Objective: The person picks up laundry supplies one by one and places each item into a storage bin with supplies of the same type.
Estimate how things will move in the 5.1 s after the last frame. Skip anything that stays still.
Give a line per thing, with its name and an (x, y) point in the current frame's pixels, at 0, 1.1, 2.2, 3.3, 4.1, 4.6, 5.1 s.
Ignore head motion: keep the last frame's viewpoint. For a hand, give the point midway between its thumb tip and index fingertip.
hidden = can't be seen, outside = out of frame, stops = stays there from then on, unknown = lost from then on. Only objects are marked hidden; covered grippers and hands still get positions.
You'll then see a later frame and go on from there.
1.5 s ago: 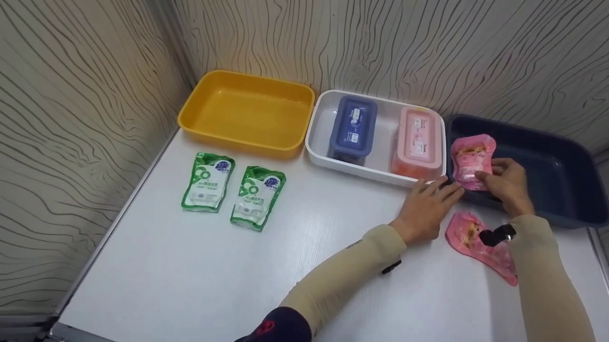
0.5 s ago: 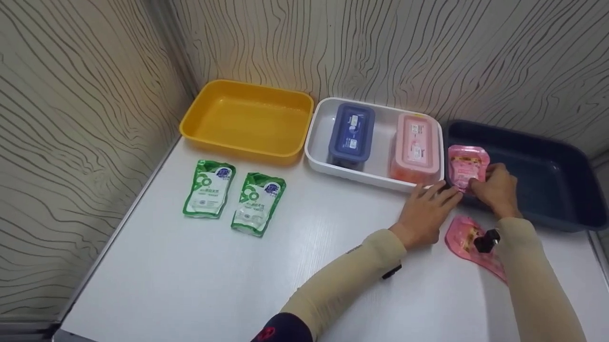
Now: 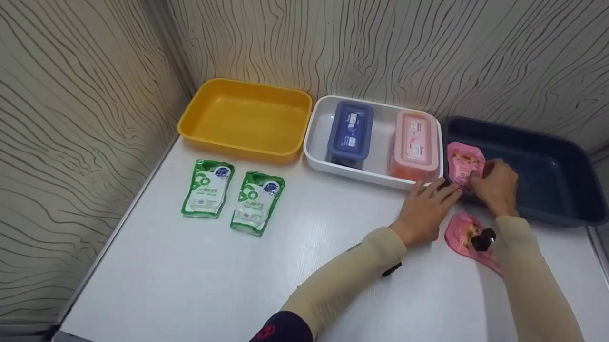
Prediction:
pink detergent pouch: (476, 245) (476, 245) (482, 246) (490, 246) (506, 240) (517, 232) (531, 221)
right hand: (485, 177) (494, 180) (490, 244) (513, 259) (530, 252) (545, 246) (556, 240)

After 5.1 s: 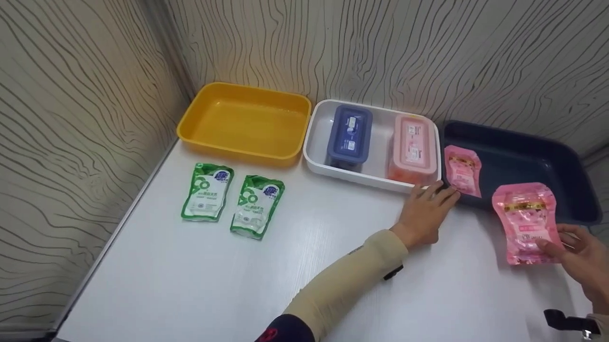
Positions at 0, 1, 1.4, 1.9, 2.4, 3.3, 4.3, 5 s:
pink detergent pouch: (528, 223) (539, 198) (542, 192) (542, 187) (540, 183) (524, 177) hidden (504, 180)
right hand: (553, 242) (558, 216) (565, 209) (566, 203) (569, 198) (551, 192) unknown

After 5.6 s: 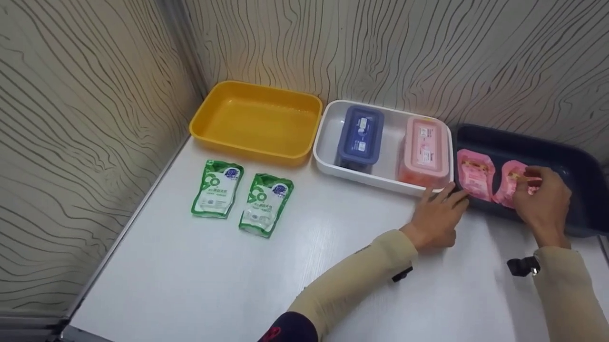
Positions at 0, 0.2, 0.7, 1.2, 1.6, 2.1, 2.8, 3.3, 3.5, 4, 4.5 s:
green and white detergent pouch: (217, 189) (217, 189) (217, 189) (217, 189) (217, 189) (217, 189) (218, 190) (220, 190) (219, 189) (216, 176) (222, 167)
left hand: (468, 226) (464, 225) (391, 225) (319, 210) (274, 202) (229, 199) (215, 207) (219, 202) (217, 197) (215, 186) (224, 176)
right hand: (528, 184) (505, 176) (430, 168) (360, 173) (321, 180) (304, 176) stops

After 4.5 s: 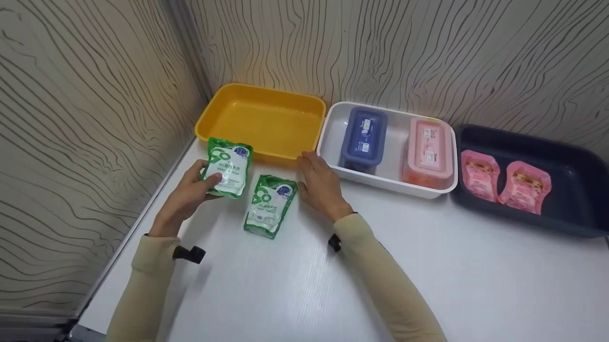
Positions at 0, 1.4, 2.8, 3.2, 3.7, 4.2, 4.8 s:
green and white detergent pouch: (227, 168) (236, 128) (238, 123) (241, 124) (245, 125) stops
left hand: (229, 177) (235, 137) (235, 129) (238, 131) (245, 131) (244, 131) (239, 134)

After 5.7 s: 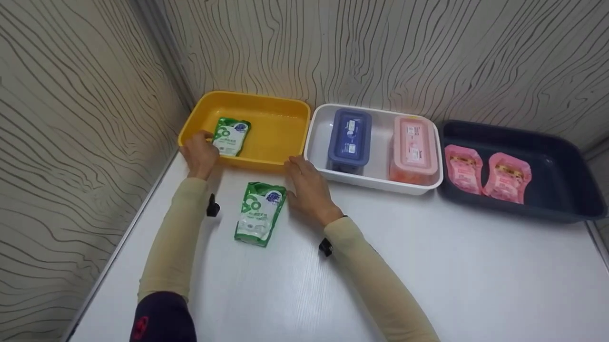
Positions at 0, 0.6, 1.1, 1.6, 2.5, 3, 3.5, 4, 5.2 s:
green and white detergent pouch: (260, 214) (260, 214) (260, 214) (262, 213) (262, 212) (263, 210) (262, 208) (259, 201) (255, 174)
left hand: (220, 148) (221, 145) (233, 164) (257, 210) (259, 223) (256, 216) (257, 214) (253, 208) (249, 184)

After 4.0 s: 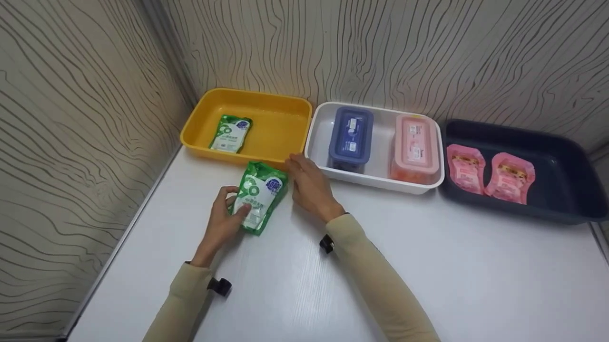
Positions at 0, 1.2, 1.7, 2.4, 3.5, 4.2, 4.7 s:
green and white detergent pouch: (259, 198) (255, 172) (254, 163) (255, 154) (258, 132) (262, 127) (269, 129)
left hand: (254, 205) (250, 181) (248, 174) (248, 165) (250, 143) (255, 136) (266, 136)

